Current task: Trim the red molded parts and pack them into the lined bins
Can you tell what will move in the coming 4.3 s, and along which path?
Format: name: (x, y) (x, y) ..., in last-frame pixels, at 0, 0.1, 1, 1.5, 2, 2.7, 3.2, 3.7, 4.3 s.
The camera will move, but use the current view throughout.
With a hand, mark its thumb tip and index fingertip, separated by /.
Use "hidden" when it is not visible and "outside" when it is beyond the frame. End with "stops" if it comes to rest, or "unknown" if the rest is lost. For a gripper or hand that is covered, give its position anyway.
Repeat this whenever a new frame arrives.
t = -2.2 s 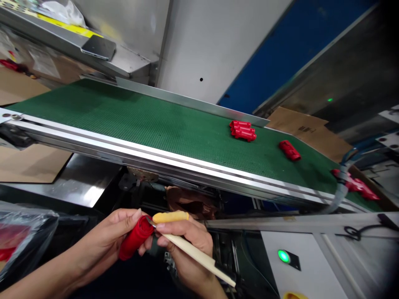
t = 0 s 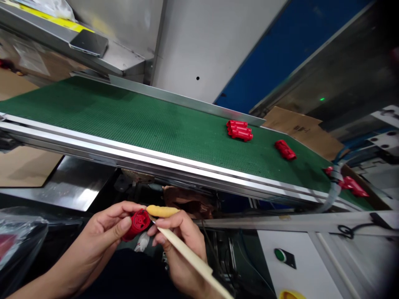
red molded plastic cylinder: (137, 224) (135, 226) (125, 244) (124, 244) (125, 246) (127, 237) (136, 223) (127, 220) (125, 207)
cream-handled trimming knife: (190, 256) (174, 266) (187, 262) (185, 270) (188, 276) (210, 234) (185, 231) (173, 229) (175, 273)
left hand: (136, 217)/(144, 209) (135, 215)/(145, 210) (137, 209)/(140, 237) (132, 212)/(138, 235) (131, 214)/(140, 228) (131, 216)/(146, 220) (131, 219)/(141, 208) (128, 217)/(131, 195) (127, 198)/(126, 183)
right hand: (157, 235)/(158, 230) (156, 242)/(149, 235) (144, 255)/(146, 243) (146, 250)/(146, 243) (148, 256)/(150, 246) (204, 229)/(194, 252) (155, 222)/(154, 238) (141, 223)/(143, 240) (141, 256)/(136, 242)

